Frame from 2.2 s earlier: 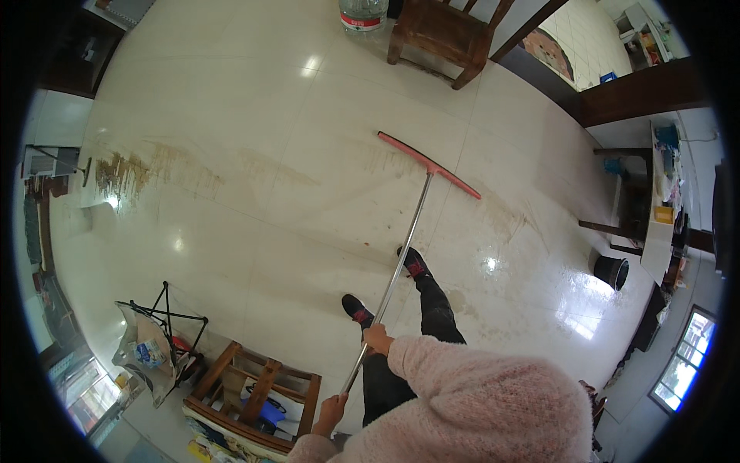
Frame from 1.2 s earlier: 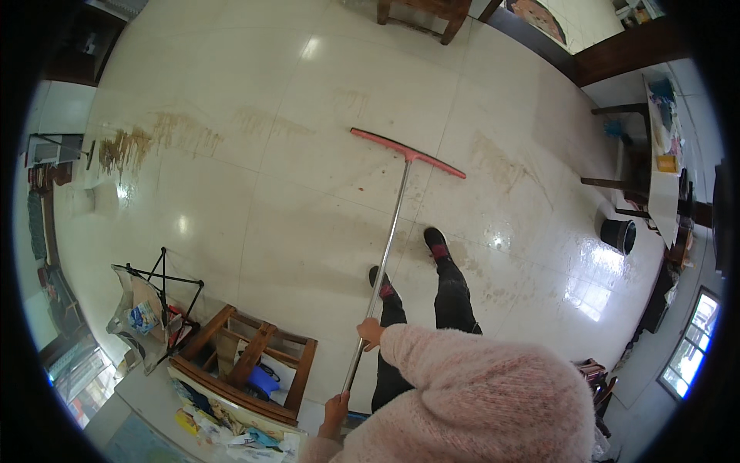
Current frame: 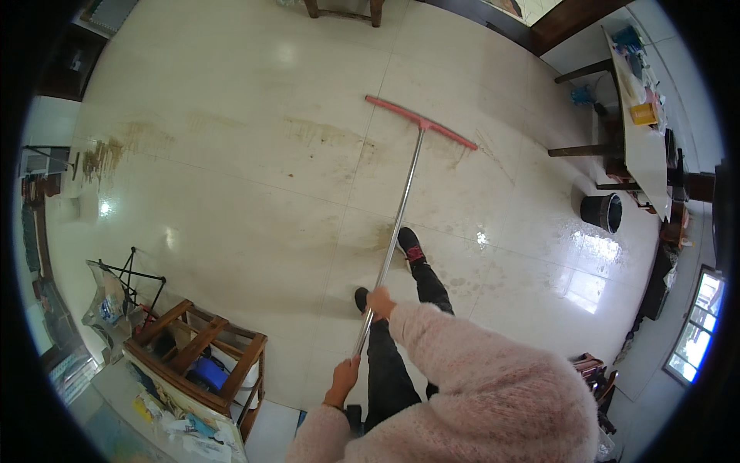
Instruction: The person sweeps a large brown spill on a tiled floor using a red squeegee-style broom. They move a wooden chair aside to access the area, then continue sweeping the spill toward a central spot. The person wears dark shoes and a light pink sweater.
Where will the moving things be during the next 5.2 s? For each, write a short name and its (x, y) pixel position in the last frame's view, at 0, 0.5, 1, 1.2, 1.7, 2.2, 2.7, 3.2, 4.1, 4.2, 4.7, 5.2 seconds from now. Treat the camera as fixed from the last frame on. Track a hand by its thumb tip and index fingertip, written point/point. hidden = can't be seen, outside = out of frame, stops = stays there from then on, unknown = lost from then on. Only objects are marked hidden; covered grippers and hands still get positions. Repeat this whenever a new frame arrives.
red floor squeegee with metal handle: (404, 203) (419, 178) (465, 118) (457, 166) (465, 198) (522, 159) (503, 249) (558, 251) (586, 261) (576, 274) (554, 283) (543, 275)
left hand: (358, 355)/(354, 366) (385, 341)/(380, 352) (461, 239)/(453, 254) (430, 321)/(427, 337) (432, 360)/(426, 371) (512, 276)/(502, 288) (468, 381)/(455, 391) (522, 375)/(510, 386) (561, 335)/(551, 341) (546, 357)/(536, 363) (516, 385)/(506, 392) (516, 387)/(508, 394)
right hand: (370, 315)/(375, 306) (386, 281)/(392, 282) (447, 202)/(452, 192) (436, 278)/(437, 271) (428, 303)/(429, 302) (494, 236)/(496, 230) (468, 318)/(468, 323) (527, 321)/(523, 324) (559, 287)/(556, 290) (545, 309)/(543, 313) (517, 337)/(516, 339) (513, 353)/(514, 346)

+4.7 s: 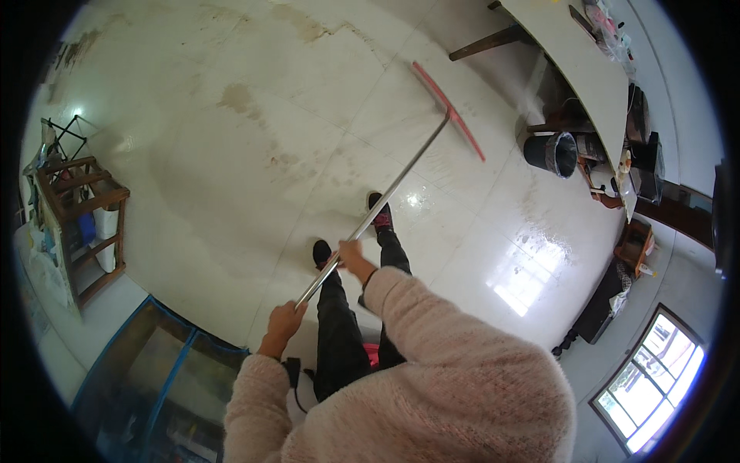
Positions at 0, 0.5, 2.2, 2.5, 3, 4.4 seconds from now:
red floor squeegee with metal handle: (404, 174) (396, 167) (482, 166) (474, 179) (479, 175) (437, 203)
left hand: (306, 304)/(296, 312) (317, 313)/(309, 323) (408, 281)/(395, 293) (413, 276)/(401, 292) (408, 279)/(393, 295) (360, 330)/(346, 335)
right hand: (339, 241)/(340, 246) (340, 272)/(343, 262) (422, 235)/(425, 237) (425, 223)/(422, 229) (432, 216)/(432, 221) (370, 272)/(365, 275)

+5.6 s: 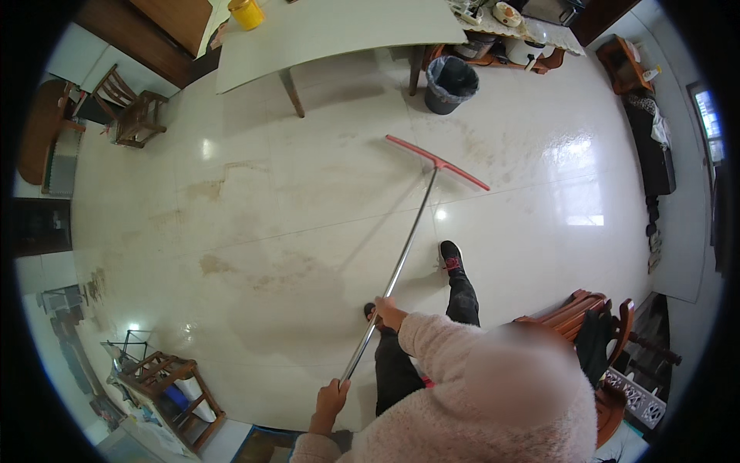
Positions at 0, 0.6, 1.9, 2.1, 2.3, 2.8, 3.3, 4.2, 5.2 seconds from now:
red floor squeegee with metal handle: (410, 237) (496, 165) (493, 171) (501, 151) (488, 125) (504, 142) (511, 185) (521, 186) (552, 195)
dark waste bin with plastic liner: (450, 84) (462, 78) (380, 82) stops
left hand: (348, 385)/(339, 391) (459, 291)/(446, 299) (502, 329)/(493, 340) (513, 294)/(503, 305) (517, 237)/(510, 248) (543, 263)/(537, 272) (555, 313)/(551, 322) (567, 312)/(564, 319) (584, 316)/(578, 327)
right hand: (376, 298)/(375, 304) (469, 216)/(467, 220) (483, 247)/(484, 251) (489, 214)/(490, 218) (482, 168)/(481, 175) (508, 195)/(510, 201) (527, 270)/(527, 263) (541, 275)/(537, 267) (559, 264)/(560, 267)

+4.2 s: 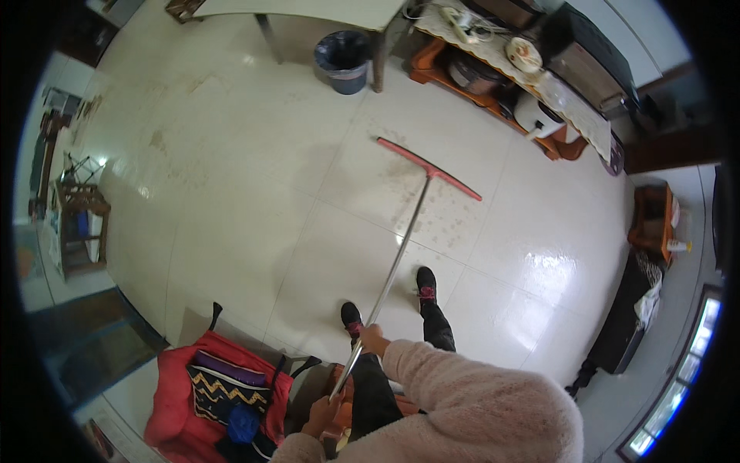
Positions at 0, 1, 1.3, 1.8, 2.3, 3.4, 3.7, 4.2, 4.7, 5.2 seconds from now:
red floor squeegee with metal handle: (406, 240) (438, 275) (480, 236) (497, 248) (534, 276) (632, 202) (632, 189) (618, 195) (602, 222) (602, 200)
purple patterned semicircular doormat: (614, 155) (614, 155) (614, 155) (614, 155) (614, 155) (626, 155) (626, 143) (617, 141) stops
left hand: (341, 395)/(337, 398) (360, 417)/(351, 420) (416, 378)/(406, 383) (455, 398)/(447, 401) (469, 426)/(458, 429) (619, 265)/(612, 268) (624, 256)/(618, 258) (610, 289)/(603, 295) (586, 337)/(579, 347) (594, 309)/(589, 312)
right hand: (361, 341)/(366, 331) (388, 348)/(388, 351) (429, 303)/(431, 308) (460, 344)/(462, 337) (482, 352)/(481, 355) (615, 226)/(613, 227) (619, 217)/(617, 219) (599, 231)/(598, 235) (584, 273)/(582, 277) (579, 252)/(581, 256)

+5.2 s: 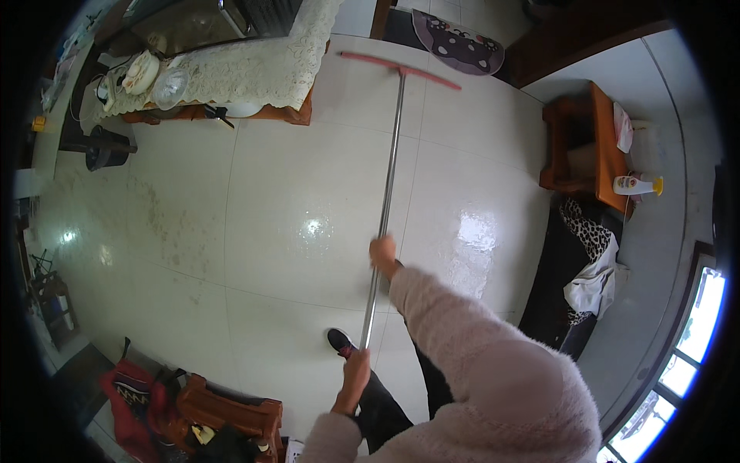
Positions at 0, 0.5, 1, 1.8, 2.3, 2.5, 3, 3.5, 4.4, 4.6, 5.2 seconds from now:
red floor squeegee with metal handle: (393, 156) (390, 188) (398, 204) (373, 242) (417, 197) (416, 200) (382, 131) (366, 251) (392, 126) (386, 126) (364, 261)
left hand: (368, 353)/(364, 354) (356, 393)/(356, 395) (363, 403)/(360, 410) (333, 442)/(332, 441) (360, 383)/(360, 381) (364, 399)/(360, 398) (353, 304)/(354, 325) (333, 446)/(334, 441) (355, 325)/(347, 340) (350, 308)/(352, 332) (337, 456)/(334, 452)
right hand: (368, 251)/(373, 256) (368, 285)/(370, 290) (374, 301)/(379, 302) (338, 354)/(342, 355) (380, 296)/(388, 295) (376, 312)/(385, 307) (367, 187)/(368, 192) (334, 369)/(341, 365) (368, 208)/(371, 209) (369, 197)/(372, 197) (348, 391)/(348, 380)

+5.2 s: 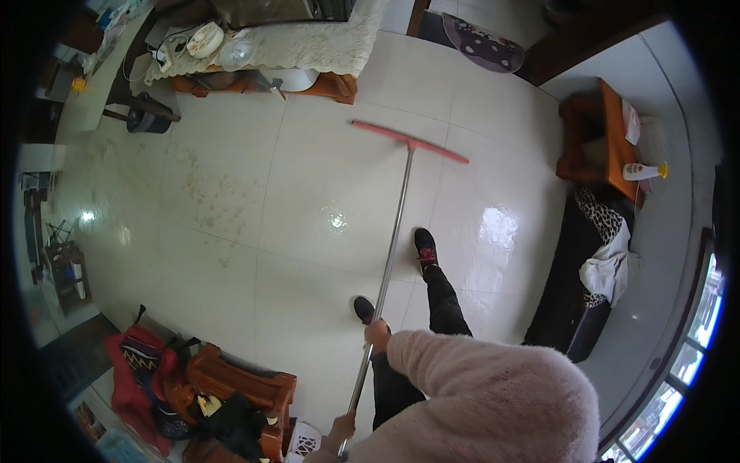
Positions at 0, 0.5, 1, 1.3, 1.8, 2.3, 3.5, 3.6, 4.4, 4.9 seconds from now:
red floor squeegee with metal handle: (398, 222) (470, 184) (516, 167) (459, 214) (504, 167) (524, 149) (487, 250) (497, 252) (421, 256) (460, 273)
left hand: (354, 423)/(351, 418) (389, 338)/(380, 347) (452, 275)/(440, 286) (347, 356)/(331, 367) (425, 285)/(415, 304) (454, 258)/(438, 271) (309, 330)/(293, 329) (332, 318)/(315, 317) (232, 284)/(215, 281) (301, 287)/(295, 278)
right hand: (373, 351)/(374, 340) (422, 251)/(420, 255) (473, 227)/(479, 224) (368, 298)/(372, 296) (441, 239)/(446, 237) (483, 191)/(483, 197) (387, 279)/(384, 283) (409, 273)/(405, 275) (293, 271)/(304, 269) (354, 266)/(360, 270)

